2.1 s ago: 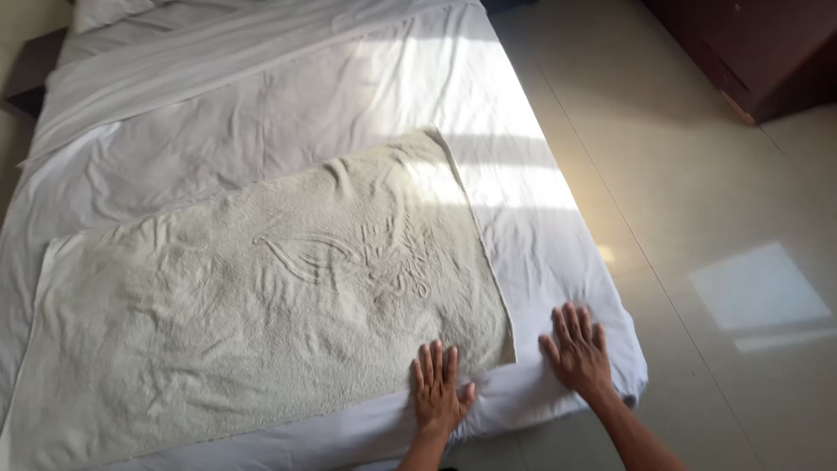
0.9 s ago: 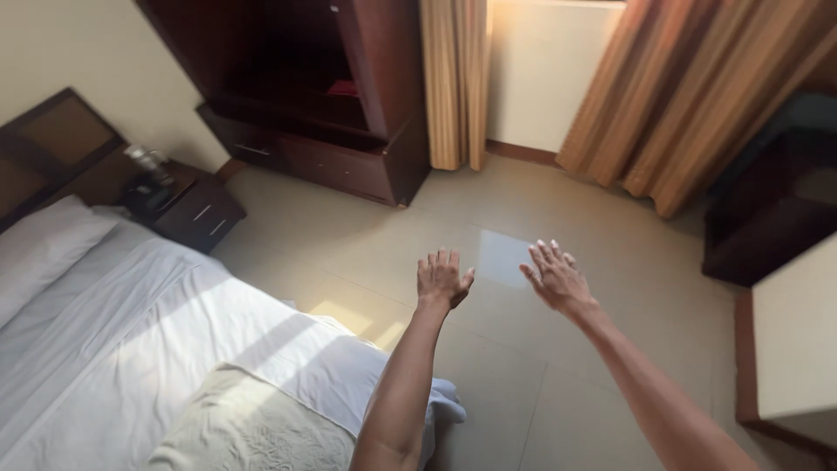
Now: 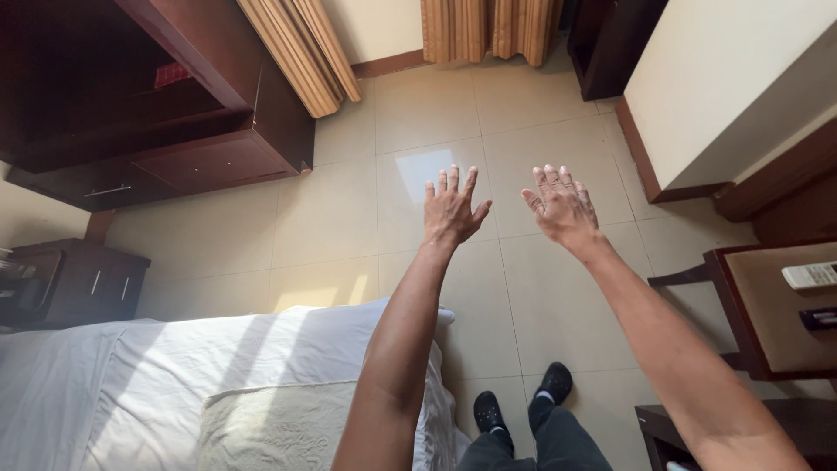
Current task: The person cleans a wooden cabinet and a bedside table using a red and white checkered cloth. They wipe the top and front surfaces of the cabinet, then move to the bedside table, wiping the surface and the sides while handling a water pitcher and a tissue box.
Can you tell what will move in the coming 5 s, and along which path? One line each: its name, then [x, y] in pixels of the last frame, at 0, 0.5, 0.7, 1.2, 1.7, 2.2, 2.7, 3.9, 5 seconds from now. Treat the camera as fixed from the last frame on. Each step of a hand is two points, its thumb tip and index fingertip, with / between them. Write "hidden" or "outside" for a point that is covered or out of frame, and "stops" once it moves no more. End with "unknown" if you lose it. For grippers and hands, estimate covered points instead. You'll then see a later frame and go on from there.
left hand: [490, 203]/[473, 166] [551, 264]/[536, 225] [592, 277]/[578, 234] [588, 297]/[573, 252] [526, 351]/[498, 306] [397, 399]/[353, 362] [295, 356]/[248, 321] [196, 126]/[152, 112] outside
right hand: [523, 192]/[540, 167] [613, 266]/[621, 228] [688, 286]/[694, 240] [713, 287]/[720, 235] [572, 330]/[580, 277] [448, 370]/[453, 306] [377, 319]/[388, 253] [235, 38]/[235, 8] outside

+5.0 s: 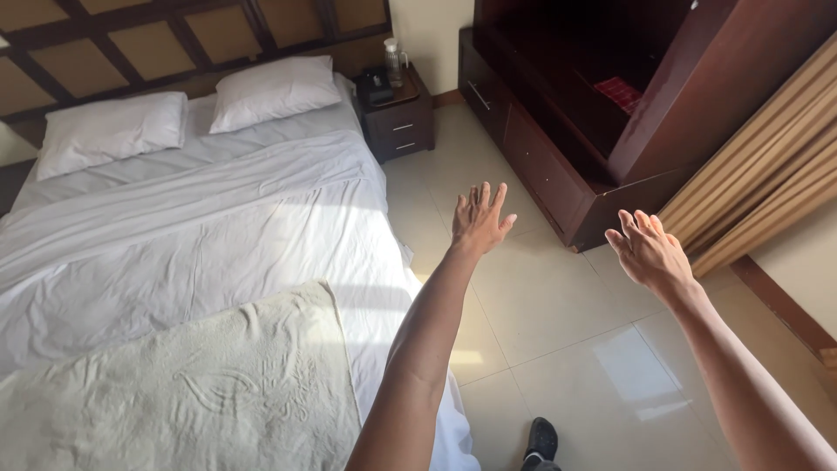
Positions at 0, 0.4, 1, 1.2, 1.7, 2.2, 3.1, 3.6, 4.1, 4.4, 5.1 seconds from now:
red and white checkered cloth: [619, 93] [619, 93] [619, 93] [619, 93] [619, 93] [619, 93] [607, 110] [586, 112] [566, 111] [560, 92] [503, 36]
left hand: [513, 220]/[501, 187] [515, 171]/[502, 145] [504, 128]/[493, 109] [496, 107]/[488, 89] [479, 67]/[477, 54] [499, 42]/[503, 37] [519, 52]/[528, 46] [541, 35]/[550, 24] [549, 41]/[554, 33] [545, 9]/[546, 20] outside
right hand: [609, 235]/[623, 213] [596, 165]/[606, 152] [567, 125]/[577, 117] [553, 109]/[564, 96] [518, 81]/[532, 76] [529, 63]/[543, 62] [571, 51]/[575, 53] [559, 52]/[569, 50] [553, 53]/[557, 54] [548, 19]/[553, 18] outside

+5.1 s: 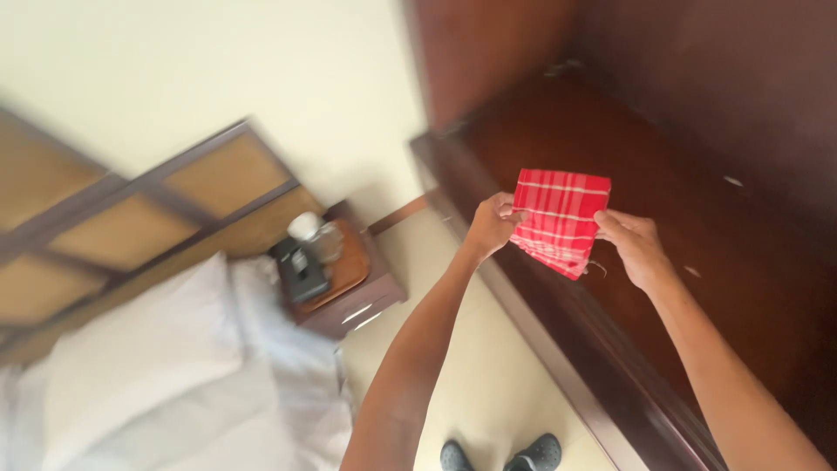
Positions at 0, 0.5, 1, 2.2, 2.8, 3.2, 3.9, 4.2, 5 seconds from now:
red and white checkered cloth: [560, 218] [440, 206] [373, 217] [332, 192] [346, 203] [348, 208] [361, 269] [416, 243] [672, 321]
left hand: [527, 208]/[524, 199] [392, 223]/[384, 216] [313, 230]/[303, 230] [296, 209]/[246, 167] [305, 208]/[297, 191] [286, 220]/[292, 202] [299, 282]/[302, 269] [342, 257]/[342, 243] [536, 234]/[541, 219]
right hand: [602, 211]/[588, 210] [455, 203]/[450, 193] [370, 201]/[363, 191] [319, 190]/[327, 174] [324, 215]/[319, 201] [330, 211]/[315, 202] [347, 273]/[327, 265] [403, 250]/[385, 232] [646, 308]/[673, 297]

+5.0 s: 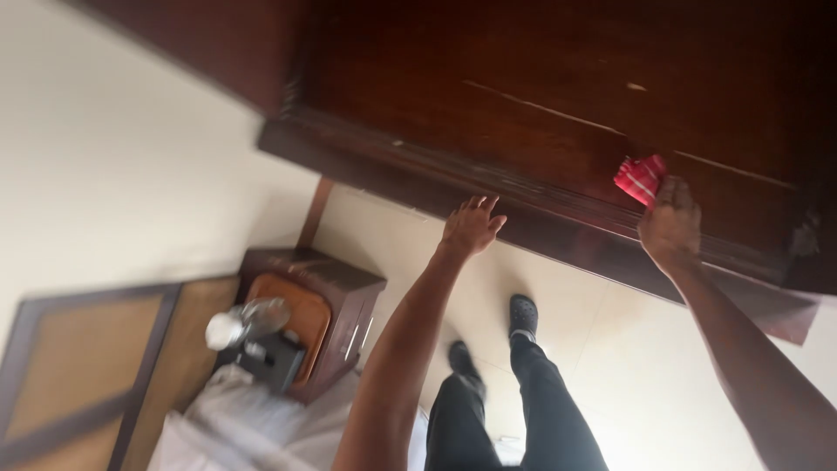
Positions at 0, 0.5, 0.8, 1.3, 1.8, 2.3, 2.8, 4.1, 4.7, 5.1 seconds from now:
red and white checkered cloth: [643, 181] [677, 221] [660, 206] [658, 195] [645, 208] [629, 215] [771, 241] [676, 219] [615, 201] [596, 192]
left hand: [505, 217]/[493, 195] [539, 196]/[541, 167] [567, 185]/[566, 155] [578, 174]/[575, 147] [586, 183]/[585, 163] [588, 206]/[596, 184] [590, 199]/[593, 179] [571, 199]/[566, 174] [554, 195]/[548, 171] [549, 196]/[545, 171]
right hand: [654, 207]/[670, 179] [629, 226]/[667, 207] [620, 208]/[650, 194] [630, 198]/[649, 187] [618, 207]/[636, 204] [603, 218]/[619, 213] [758, 241]/[770, 241] [648, 224]/[662, 223] [588, 209]/[602, 199] [567, 194]/[582, 179]

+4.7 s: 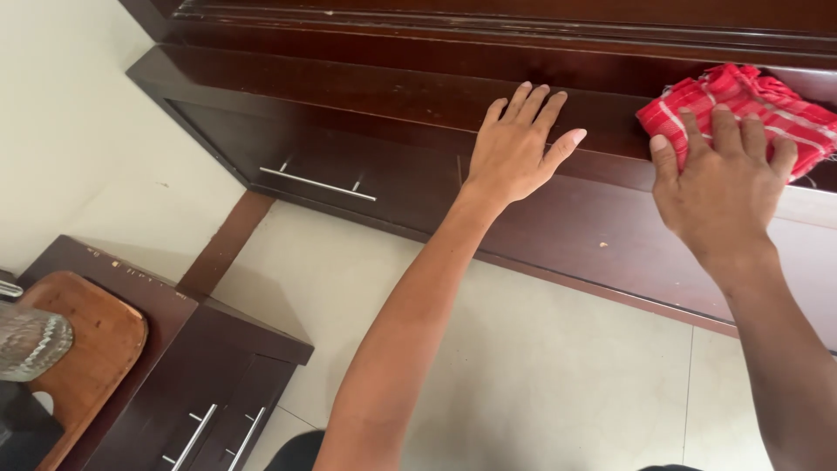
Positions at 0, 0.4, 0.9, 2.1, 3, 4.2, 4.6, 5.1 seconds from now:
red and white checkered cloth: [739, 123] [683, 111] [611, 117] [645, 195] [663, 227] [670, 277] [636, 239] [710, 263]
left hand: [581, 136]/[556, 94] [568, 141]/[550, 92] [538, 142]/[529, 97] [563, 186]/[584, 140] [558, 194]/[584, 164] [552, 181]/[568, 143] [563, 182]/[576, 147] [584, 224]/[623, 199]
right hand: [670, 158]/[695, 135] [610, 132]/[637, 98] [553, 145]/[573, 111] [622, 250]/[609, 210] [632, 262]/[635, 222] [659, 305]/[639, 269] [617, 281]/[617, 228] [665, 288]/[685, 253]

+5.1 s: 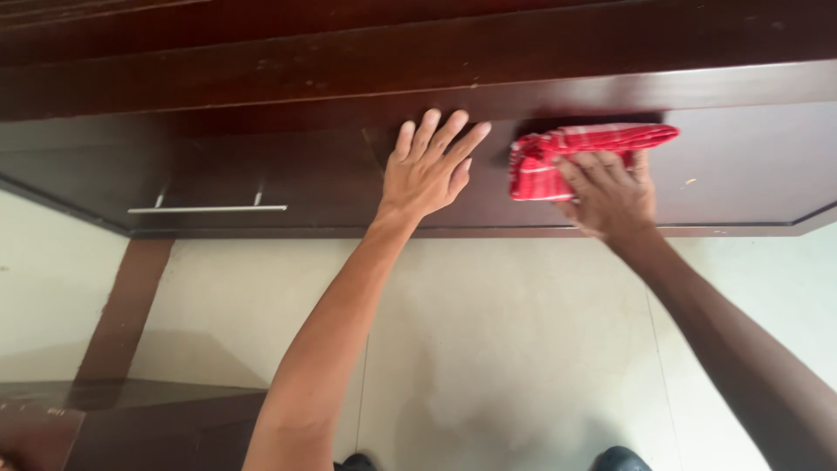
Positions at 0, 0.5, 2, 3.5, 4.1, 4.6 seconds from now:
red and white checkered cloth: [586, 157] [504, 156] [602, 138] [659, 142] [695, 154] outside
left hand: [463, 159]/[487, 123] [430, 160]/[436, 119] [458, 113]/[449, 64] [520, 96]/[506, 43] [518, 92]/[506, 40] [522, 92]/[513, 41]
right hand: [557, 194]/[562, 155] [497, 189]/[475, 156] [578, 191]/[571, 138] [643, 188]/[626, 143] [683, 192]/[662, 154] [800, 136]/outside

